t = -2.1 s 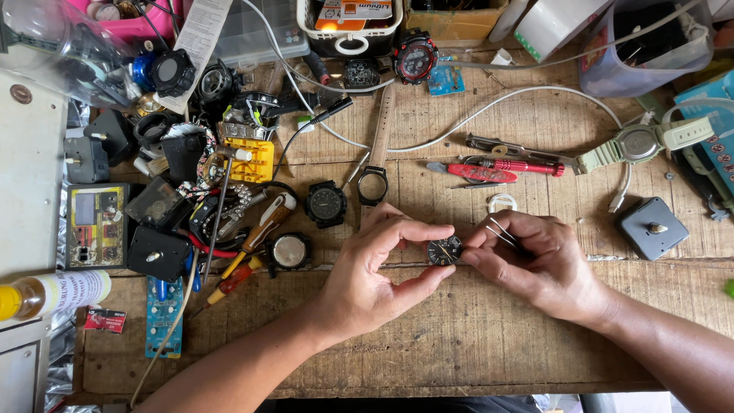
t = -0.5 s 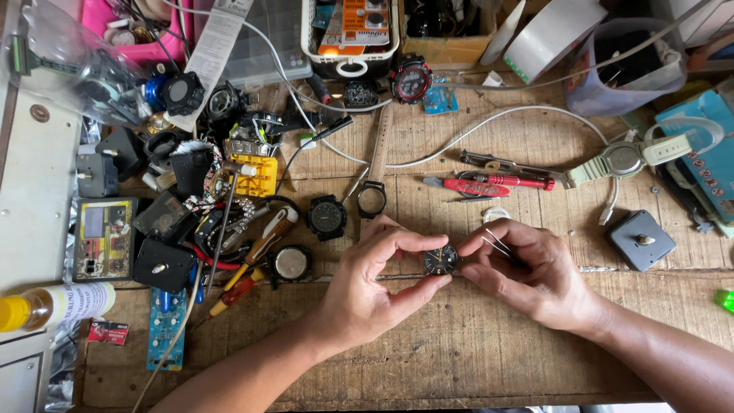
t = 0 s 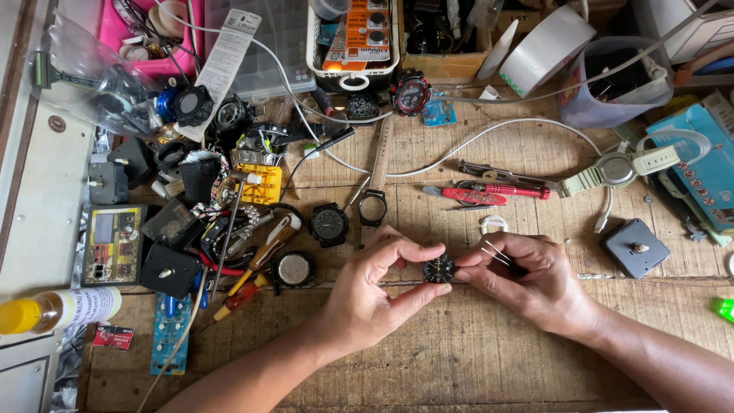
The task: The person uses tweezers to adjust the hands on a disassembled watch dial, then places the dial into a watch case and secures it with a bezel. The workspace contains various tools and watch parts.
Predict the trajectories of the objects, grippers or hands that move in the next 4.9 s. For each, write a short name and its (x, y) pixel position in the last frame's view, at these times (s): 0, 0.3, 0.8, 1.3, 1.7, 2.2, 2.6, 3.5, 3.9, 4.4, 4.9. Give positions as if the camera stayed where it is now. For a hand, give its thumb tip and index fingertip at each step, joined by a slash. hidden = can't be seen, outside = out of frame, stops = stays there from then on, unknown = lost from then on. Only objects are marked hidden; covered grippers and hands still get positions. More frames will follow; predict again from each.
black watch dial with movement: (438, 268) (439, 267) (443, 268) (447, 256) (458, 241) (507, 218) (493, 229) (451, 265) stops
metal tweezers: (501, 257) (505, 262) (497, 273) (490, 243) (506, 231) (558, 201) (537, 214) (492, 249) (502, 224) (503, 224) (482, 234)
white plastic ring: (493, 226) (493, 226) (493, 226) (493, 226) (493, 226) (493, 226) (489, 231) (454, 267) stops
left hand: (443, 294)/(439, 253) (444, 292)/(442, 250) (448, 295)/(449, 258) (390, 223)/(379, 207) (377, 228)/(345, 197) (391, 232)/(368, 210) (396, 237)/(370, 208) (405, 244)/(388, 220) (407, 247)/(389, 218) (305, 207)/(292, 202) (323, 193)/(313, 186)
right hand: (467, 278)/(464, 267) (467, 278)/(464, 264) (466, 283)/(464, 262) (464, 257)/(466, 254) (475, 243)/(480, 244) (521, 217)/(532, 227) (510, 226)/(518, 227) (466, 260)/(477, 252) (482, 225)/(480, 209) (480, 225)/(480, 211) (473, 230)/(469, 221)

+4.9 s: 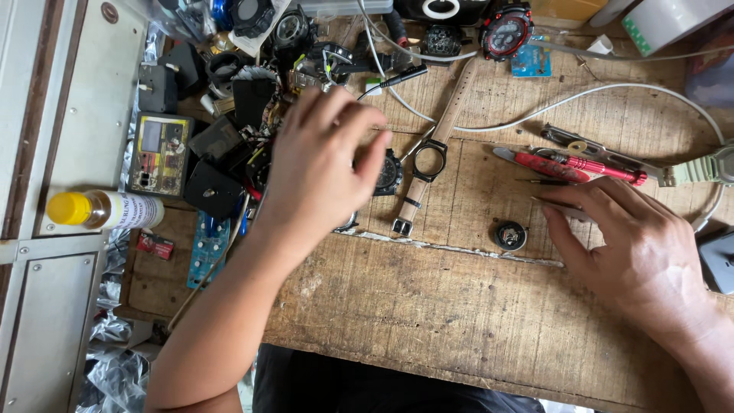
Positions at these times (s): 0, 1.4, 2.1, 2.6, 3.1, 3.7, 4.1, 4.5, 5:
black watch dial with movement: (510, 236) (510, 236) (510, 236) (510, 236) (510, 236) (509, 234) (499, 223) (492, 218) (492, 216)
metal tweezers: (568, 210) (566, 201) (599, 202) stops
thin metal screwdriver: (417, 143) (410, 121) (469, 171) (484, 192) (478, 192) (475, 191) (474, 187) stops
left hand: (390, 134)/(379, 124) (405, 130)/(396, 133) (466, 181)/(467, 168) (480, 203)/(495, 181) (482, 207)/(486, 195) (481, 205)/(484, 194) (483, 202)/(485, 190) (480, 199)/(484, 180) (489, 199)/(486, 188)
right hand: (551, 204)/(549, 193) (559, 205)/(556, 193) (554, 217)/(556, 196) (548, 217)/(548, 207) (524, 255)/(518, 207) (520, 255)/(505, 214) (508, 239)/(500, 207) (502, 237)/(501, 202) (523, 233)/(525, 196)

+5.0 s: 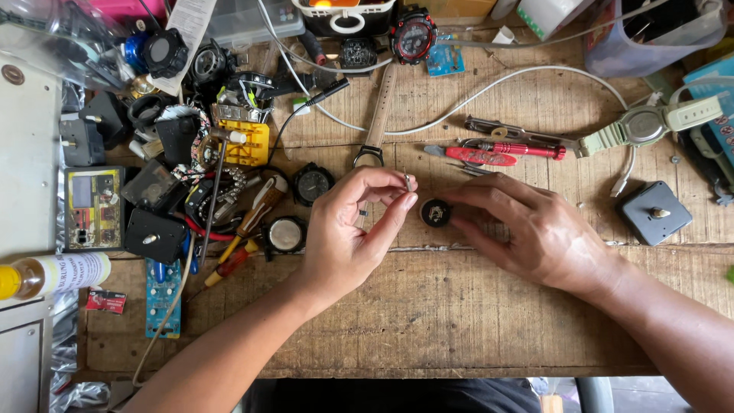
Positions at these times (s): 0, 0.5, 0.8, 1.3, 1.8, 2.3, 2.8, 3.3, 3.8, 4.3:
thin metal screwdriver: (409, 184) (450, 183) (438, 176) (445, 175) (450, 180) (452, 178) (454, 183) (458, 199) (460, 210) (456, 211)
left hand: (413, 201)/(408, 191) (442, 197)/(445, 187) (430, 199)/(431, 190) (438, 206)/(438, 195) (440, 206)/(441, 197) (441, 205)/(442, 198) (442, 206)/(445, 201) (446, 211)/(451, 205) stops
right hand: (458, 226)/(451, 191) (455, 223)/(452, 208) (453, 220)/(456, 208) (455, 219)/(455, 203) (457, 217)/(456, 205) stops

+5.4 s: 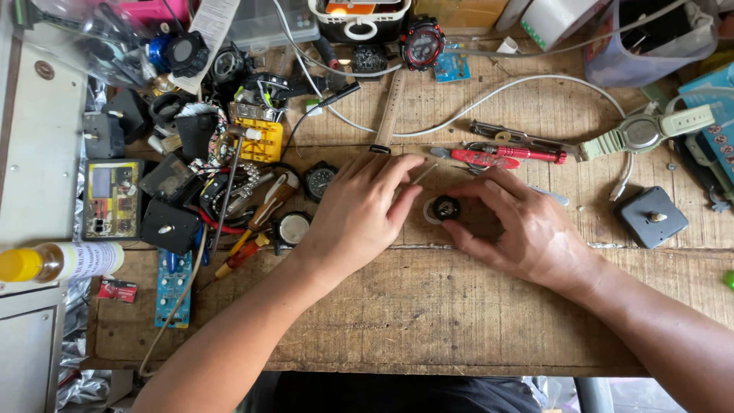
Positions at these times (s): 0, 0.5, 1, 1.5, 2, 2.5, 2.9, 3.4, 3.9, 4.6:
black watch dial with movement: (445, 208) (456, 203) (473, 202) (456, 205) (453, 207) (438, 194) (427, 185) (434, 191) (437, 191) (440, 194)
thin metal screwdriver: (422, 174) (453, 182) (453, 182) hidden hidden hidden hidden hidden hidden hidden
black watch case with tan strap: (380, 153) (380, 166) (423, 189) (454, 205) (452, 207) (437, 194) (426, 185) (434, 191) (437, 191) (439, 194)
left hand: (418, 188)/(422, 162) (394, 180)/(366, 161) (441, 211)/(425, 177) (433, 235)/(445, 178) (433, 228)/(445, 179) (434, 203)/(436, 161) (424, 188)/(425, 152) (433, 195)/(433, 158) (435, 194)/(438, 159) (438, 198)/(442, 164)
right hand: (448, 229)/(453, 194) (460, 225)/(462, 189) (477, 223)/(485, 183) (458, 229)/(471, 185) (459, 232)/(465, 189) (501, 202)/(494, 186) (482, 214)/(471, 199) (486, 207)/(495, 192) (474, 207)/(480, 192) (472, 208)/(479, 194)

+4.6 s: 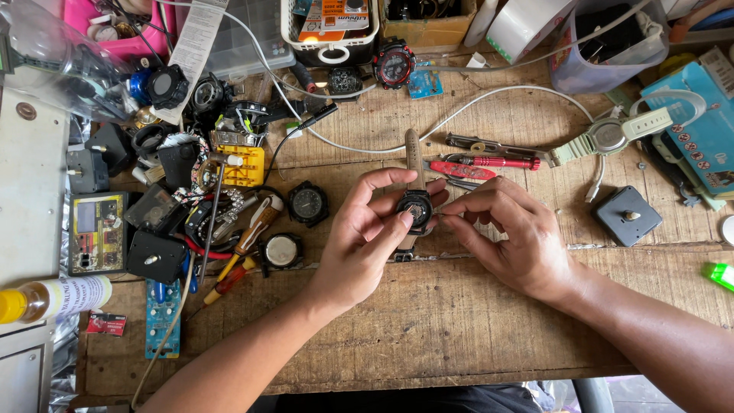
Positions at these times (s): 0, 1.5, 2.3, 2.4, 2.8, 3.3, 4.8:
black watch dial with movement: (415, 211) (432, 232) (379, 197) (381, 197) (389, 196) (415, 220) (419, 212)
white plastic ring: hidden hidden (415, 228) (414, 229) (436, 222) (472, 189) (461, 199)
black watch case with tan strap: (414, 211) (432, 232) (379, 197) (381, 197) (389, 196) (415, 220) (419, 212)
left hand: (413, 215)/(415, 181) (427, 240)/(427, 154) (381, 199)/(368, 125) (384, 199)/(371, 128) (406, 221)/(386, 139) (419, 233)/(409, 158) (435, 223)/(436, 200)
right hand: (449, 221)/(455, 208) (461, 239)/(461, 227) (427, 247)/(416, 224) (422, 245)/(418, 226) (435, 238)/(432, 225) (471, 204)/(475, 176) (472, 206)/(471, 195)

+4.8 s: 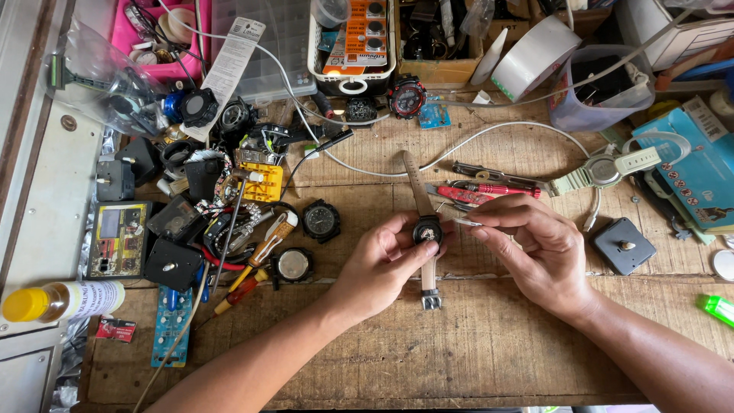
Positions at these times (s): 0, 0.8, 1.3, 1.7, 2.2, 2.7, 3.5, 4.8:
black watch dial with movement: (428, 233) (444, 236) stops
white plastic ring: (468, 223) (444, 236) stops
black watch case with tan strap: (428, 233) (444, 235) stops
left hand: (443, 244)/(444, 222) (445, 252)/(455, 215) (447, 259)/(456, 215) (448, 261)/(455, 215) (445, 256)/(458, 219) (446, 264)/(455, 230) (442, 255)/(458, 227) (441, 253)/(459, 226)
right hand: (478, 230)/(477, 220) (447, 246)/(453, 244) (459, 242)/(467, 248) (458, 246)/(468, 252) (455, 243)/(465, 237) (449, 242)/(450, 233) (448, 257)/(449, 236) (448, 257)/(449, 238)

